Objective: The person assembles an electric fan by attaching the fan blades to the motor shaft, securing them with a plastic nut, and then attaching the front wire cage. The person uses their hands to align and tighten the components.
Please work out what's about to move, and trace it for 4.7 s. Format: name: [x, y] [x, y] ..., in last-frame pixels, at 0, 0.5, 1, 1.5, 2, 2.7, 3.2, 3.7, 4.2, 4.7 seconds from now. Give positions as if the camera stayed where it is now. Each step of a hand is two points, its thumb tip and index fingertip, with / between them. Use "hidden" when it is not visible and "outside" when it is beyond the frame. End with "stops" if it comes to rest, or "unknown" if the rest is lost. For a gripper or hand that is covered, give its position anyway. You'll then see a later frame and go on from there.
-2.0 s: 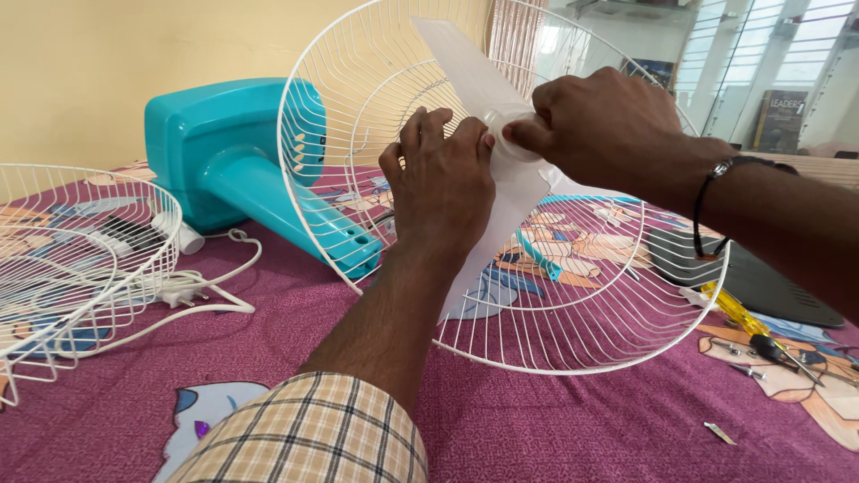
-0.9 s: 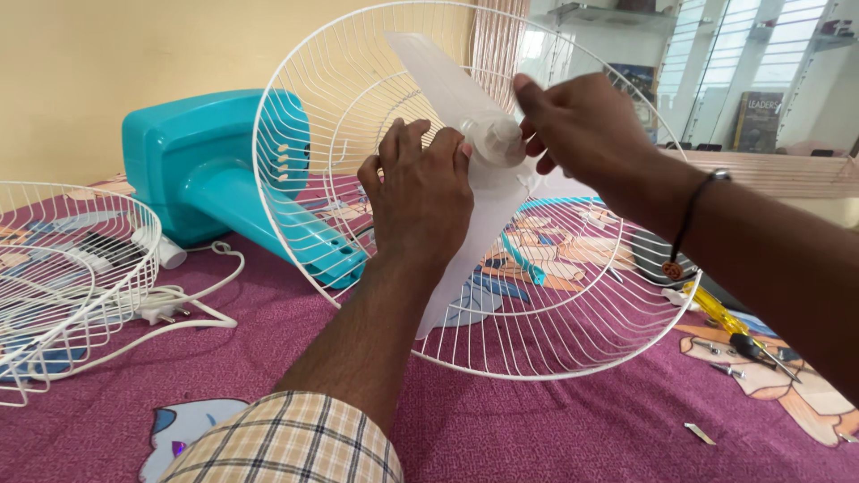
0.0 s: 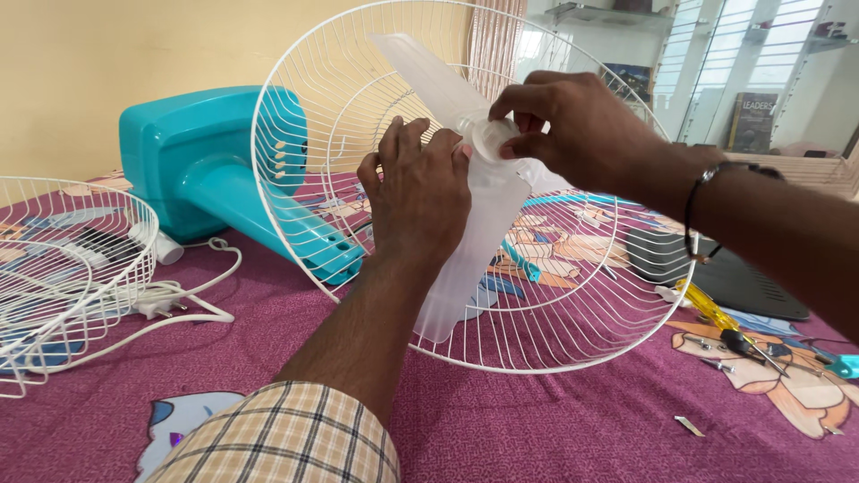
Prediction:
left hand: [462, 150]/[454, 141] [469, 152]/[458, 141] [467, 149]/[455, 143] [464, 151]/[454, 142] [466, 155]/[454, 143] [469, 155]/[429, 130] [469, 155]/[433, 126] stops
right hand: [505, 150]/[501, 123] [582, 105]/[564, 124] [482, 132]/[533, 141] [492, 146]/[518, 127] [528, 133]/[524, 120] [477, 134]/[530, 141] [490, 144]/[528, 140] [504, 149]/[509, 126] [509, 82]/[534, 137] [482, 124]/[530, 156]

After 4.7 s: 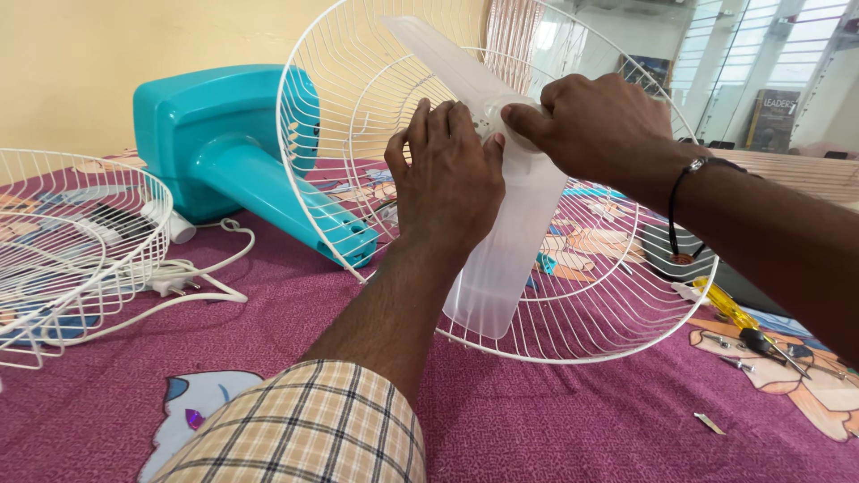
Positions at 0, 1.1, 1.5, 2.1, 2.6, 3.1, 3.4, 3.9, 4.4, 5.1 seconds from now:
left hand: [496, 140]/[458, 109] [500, 145]/[460, 118] [499, 144]/[455, 112] [499, 146]/[456, 116] [499, 150]/[459, 118] [501, 149]/[450, 114] [504, 143]/[436, 101] [505, 146]/[441, 104] stops
right hand: [508, 109]/[555, 144] [525, 131]/[545, 115] [578, 72]/[560, 140] [513, 116]/[559, 153] [520, 133]/[572, 138] [530, 137]/[558, 156] [553, 92]/[558, 128] [516, 111]/[554, 158] [514, 123]/[556, 143] [526, 130]/[561, 141]

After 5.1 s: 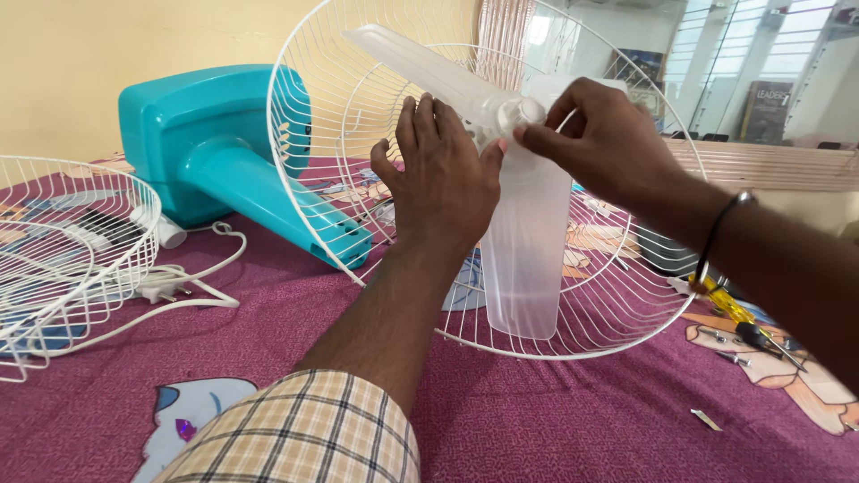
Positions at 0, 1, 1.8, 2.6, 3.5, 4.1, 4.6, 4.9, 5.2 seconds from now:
left hand: [498, 147]/[436, 107] [503, 150]/[440, 109] [503, 154]/[442, 109] [500, 149]/[438, 110] [498, 151]/[437, 110] [500, 146]/[417, 100] stops
right hand: [523, 129]/[558, 140] [525, 132]/[528, 126] [521, 133]/[577, 137] [510, 103]/[557, 160] [513, 133]/[568, 131] [560, 97]/[564, 140] [518, 87]/[550, 146] [509, 107]/[551, 147] [506, 112]/[561, 152]

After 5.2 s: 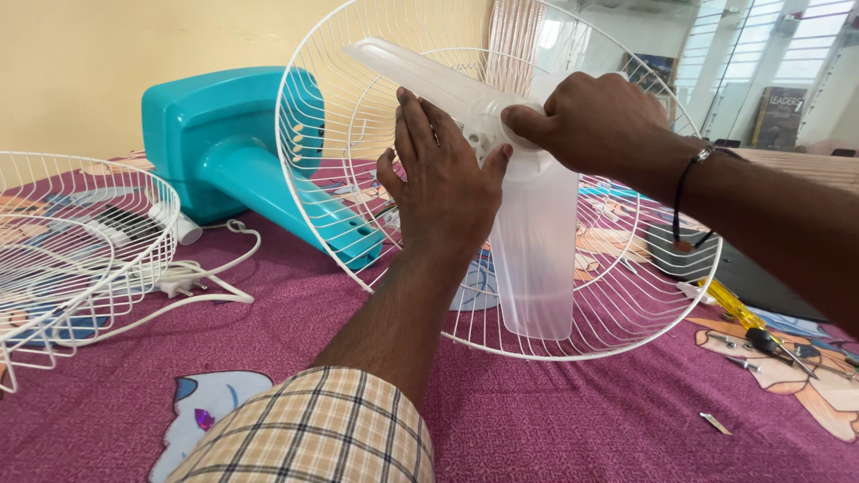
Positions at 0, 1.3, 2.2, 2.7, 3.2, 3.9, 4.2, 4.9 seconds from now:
left hand: [504, 150]/[421, 101] [505, 151]/[420, 100] [504, 154]/[421, 98] [506, 156]/[422, 99] [504, 157]/[422, 103] [521, 202]/[461, 149] [460, 178]/[416, 127] [320, 186]/[293, 181]
right hand: [509, 115]/[565, 155] [530, 78]/[571, 152] [514, 128]/[568, 143] [523, 136]/[560, 140] [608, 207]/[631, 185] [659, 219]/[657, 238] [662, 210]/[656, 251] [714, 232]/[761, 214]

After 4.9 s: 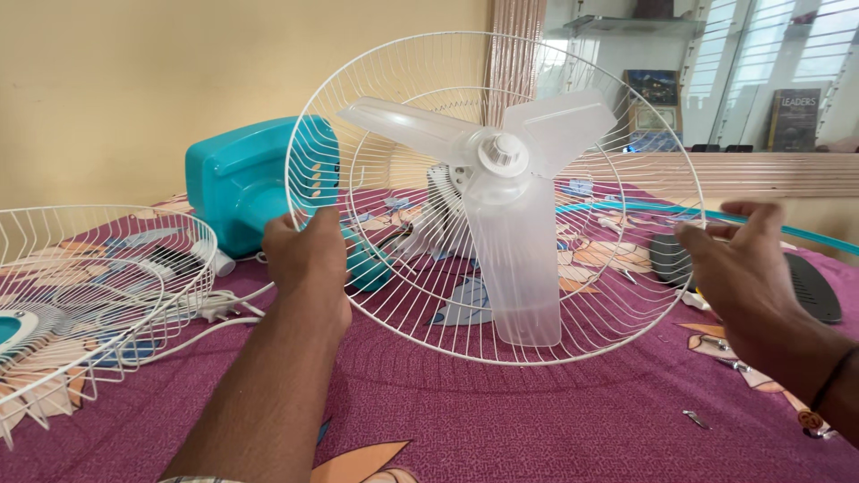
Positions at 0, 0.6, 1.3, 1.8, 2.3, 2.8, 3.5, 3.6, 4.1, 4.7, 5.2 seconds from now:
white plastic blade nut: [503, 152] [503, 152] [503, 152] [503, 152] [503, 152] [503, 152] [485, 150] [480, 150] [481, 155] [483, 155] [493, 154]
translucent three-blade fan rotor: [499, 164] [499, 164] [499, 164] [499, 164] [499, 164] [499, 164] [499, 164] [499, 164] [479, 166] [479, 166] [490, 164]
left hand: [333, 215]/[312, 212] [335, 239]/[329, 236] [333, 230]/[269, 224] [413, 215]/[389, 168] [417, 206]/[416, 183] [440, 211]/[429, 181] [478, 228]/[432, 180] [521, 249]/[450, 190] [556, 294]/[457, 199] [561, 297]/[459, 204] [557, 292]/[465, 200]
right hand: [680, 232]/[725, 213] [673, 246]/[647, 259] [674, 235]/[689, 247] [565, 250]/[588, 203] [564, 235]/[561, 245] [601, 227]/[606, 235] [487, 127]/[537, 154] [469, 133]/[527, 168] [467, 148]/[525, 174] [467, 157]/[526, 163] [495, 170]/[530, 163]

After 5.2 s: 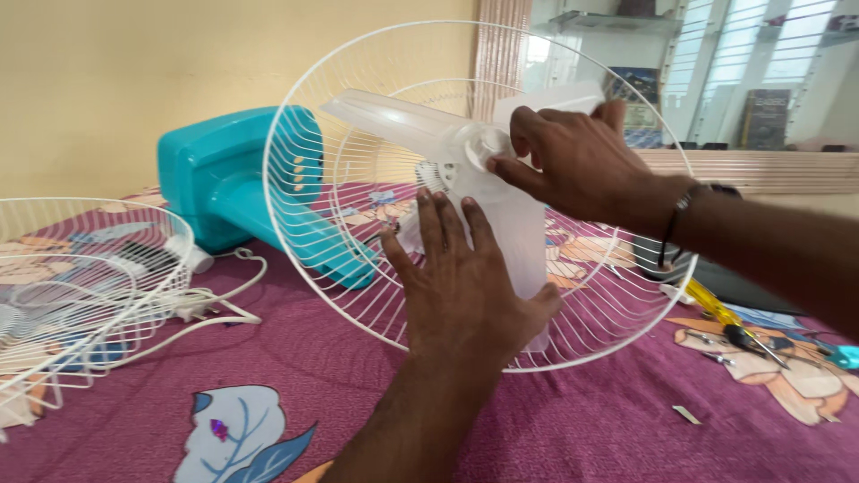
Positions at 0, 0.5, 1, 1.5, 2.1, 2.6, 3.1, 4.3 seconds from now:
left hand: [559, 294]/[462, 197] [556, 290]/[464, 200] [528, 257]/[474, 173] [342, 202]/[249, 166] [285, 237]/[304, 239] [303, 232]/[280, 238] [251, 198]/[214, 190] [261, 236]/[258, 234]
right hand: [493, 166]/[529, 159] [648, 195]/[656, 193] [731, 220]/[745, 209] [642, 252]/[652, 229] [643, 266]/[716, 229] [577, 274]/[626, 202] [630, 260]/[639, 250] [546, 244]/[560, 220]

